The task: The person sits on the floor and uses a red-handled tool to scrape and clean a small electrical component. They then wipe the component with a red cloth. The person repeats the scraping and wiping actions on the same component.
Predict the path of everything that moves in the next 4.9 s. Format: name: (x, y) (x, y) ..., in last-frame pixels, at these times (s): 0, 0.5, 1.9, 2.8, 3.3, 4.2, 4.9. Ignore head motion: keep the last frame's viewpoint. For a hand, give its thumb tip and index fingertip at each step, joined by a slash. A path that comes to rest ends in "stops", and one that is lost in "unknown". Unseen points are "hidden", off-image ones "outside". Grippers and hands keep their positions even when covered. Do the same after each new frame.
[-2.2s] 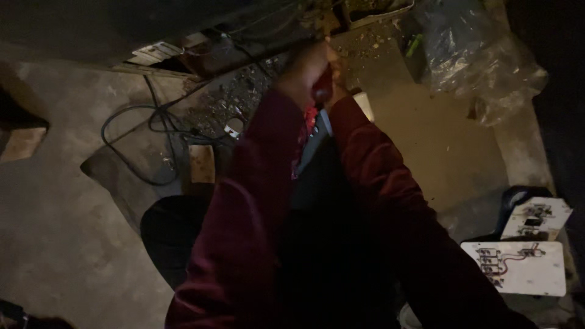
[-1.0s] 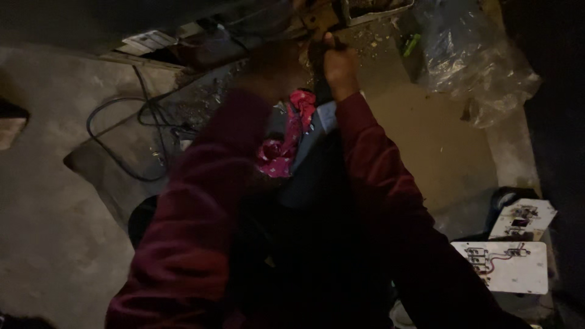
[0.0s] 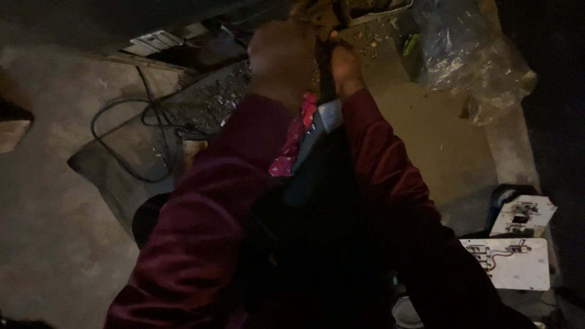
red-handled screwdriver: hidden hidden hidden hidden (297, 34) hidden (256, 152)
rusty metal component with bracket: (326, 29) (332, 15) (332, 22) (331, 28) (328, 29) (324, 27) (319, 54)
left hand: (298, 38)/(292, 42) (339, 53)/(320, 50) (316, 32)/(307, 28) (307, 34)/(300, 33) (296, 54)/(280, 38) (303, 47)/(288, 37) (262, 153)/(258, 148)
right hand: (335, 38)/(324, 43) (326, 37)/(312, 35) (336, 34)/(328, 34) (339, 34)/(337, 33) (340, 39)/(336, 36) (319, 42)/(310, 44) (329, 50)/(323, 60)

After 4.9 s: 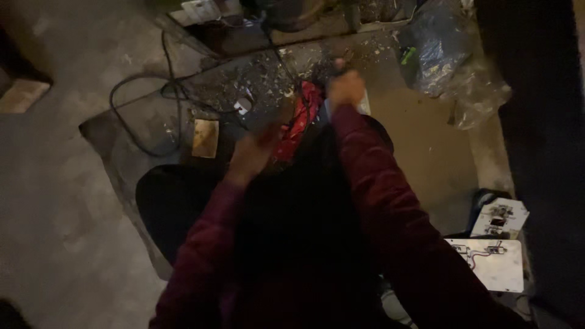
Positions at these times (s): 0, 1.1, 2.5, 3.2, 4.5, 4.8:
red-handled screwdriver: (272, 135) (262, 136) (247, 92) (259, 84) (247, 65) (253, 58)
rusty metal component with bracket: (335, 66) (307, 104) (285, 51) (287, 44) (295, 46) (301, 45)
left hand: (278, 136)/(274, 133) (266, 154)/(258, 141) (252, 115)/(246, 121) (263, 109)/(253, 114) (251, 86)/(248, 90) (250, 81)/(245, 80)
right hand: (345, 63)/(337, 72) (308, 106)/(313, 115) (292, 57)/(287, 69) (295, 49)/(291, 63) (302, 40)/(293, 48) (312, 37)/(304, 41)

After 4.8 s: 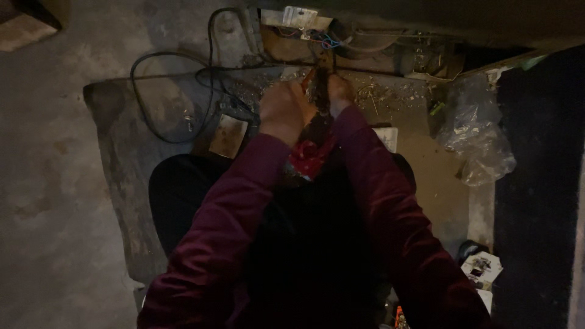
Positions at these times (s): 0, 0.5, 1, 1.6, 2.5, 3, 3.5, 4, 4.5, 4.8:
red-handled screwdriver: (308, 79) (314, 71) (263, 118) (276, 114) (270, 109) (273, 101) (268, 103) stops
rusty metal component with bracket: (321, 75) (326, 67) (326, 65) (327, 65) (328, 68) (332, 58) (327, 64) (326, 63) (312, 62) (311, 65)
left hand: (299, 98)/(292, 95) (308, 101)/(299, 99) (261, 145)/(250, 123) (272, 142)/(265, 122) (268, 132)/(260, 116) (268, 136)/(259, 118) (267, 132)/(258, 114) (268, 132)/(258, 113) (263, 129)/(253, 114) (265, 131)/(253, 115)
right hand: (333, 72)/(324, 72) (333, 71)/(324, 77) (324, 66)/(331, 76) (322, 68)/(333, 89) (326, 71)/(334, 82) (335, 55)/(337, 79) (337, 64)/(333, 75) (336, 67)/(330, 76) (310, 63)/(301, 64) (311, 61)/(302, 77)

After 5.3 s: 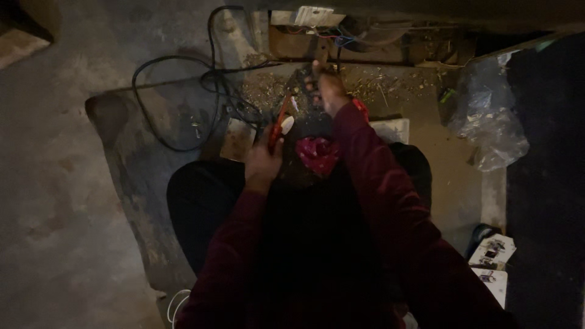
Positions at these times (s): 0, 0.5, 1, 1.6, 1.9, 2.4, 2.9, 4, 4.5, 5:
right hand: (314, 62)/(307, 81) (313, 64)/(306, 81) (315, 70)/(309, 84) (311, 71)/(307, 83) (324, 63)/(310, 82) (319, 63)/(311, 82) (321, 68)/(309, 78) (322, 69)/(310, 81) (323, 73)/(315, 72) (322, 63)/(311, 71)

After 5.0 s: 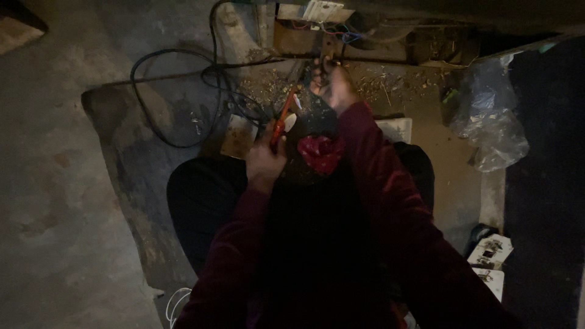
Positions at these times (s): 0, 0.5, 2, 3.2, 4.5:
right hand: (328, 56)/(317, 64) (326, 53)/(318, 69) (326, 60)/(317, 79) (327, 51)/(317, 71) (338, 52)/(320, 71)

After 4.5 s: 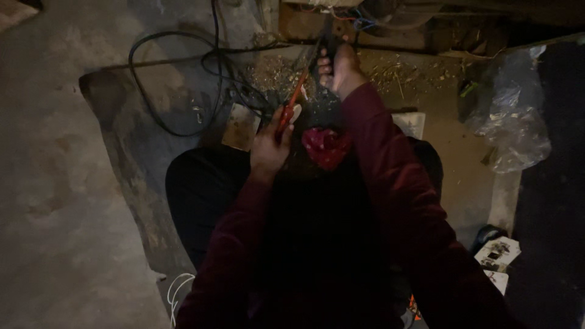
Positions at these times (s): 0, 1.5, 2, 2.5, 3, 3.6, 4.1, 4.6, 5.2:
red-handled screwdriver: (295, 95) (290, 92) (292, 92) (290, 92) (293, 93) (288, 106) (288, 103) (289, 105) (336, 131)
rusty metal component with bracket: (335, 42) (319, 46) (326, 44) (328, 46) (329, 41) (322, 56) (324, 55) (313, 60) (376, 123)
left hand: (292, 127)/(281, 106) (285, 125)/(275, 105) (285, 128)/(276, 104) (287, 124)/(279, 103) (287, 129)/(278, 108) (285, 132)/(275, 111) (285, 131)/(276, 112) (286, 129)/(275, 107) (324, 159)/(319, 136)
right hand: (347, 38)/(327, 58) (332, 50)/(328, 43) (331, 47)/(315, 60) (334, 45)/(317, 61) (330, 56)/(319, 63) (329, 53)/(314, 67) (324, 54)/(313, 64) (316, 59)/(310, 67) (378, 119)/(374, 116)

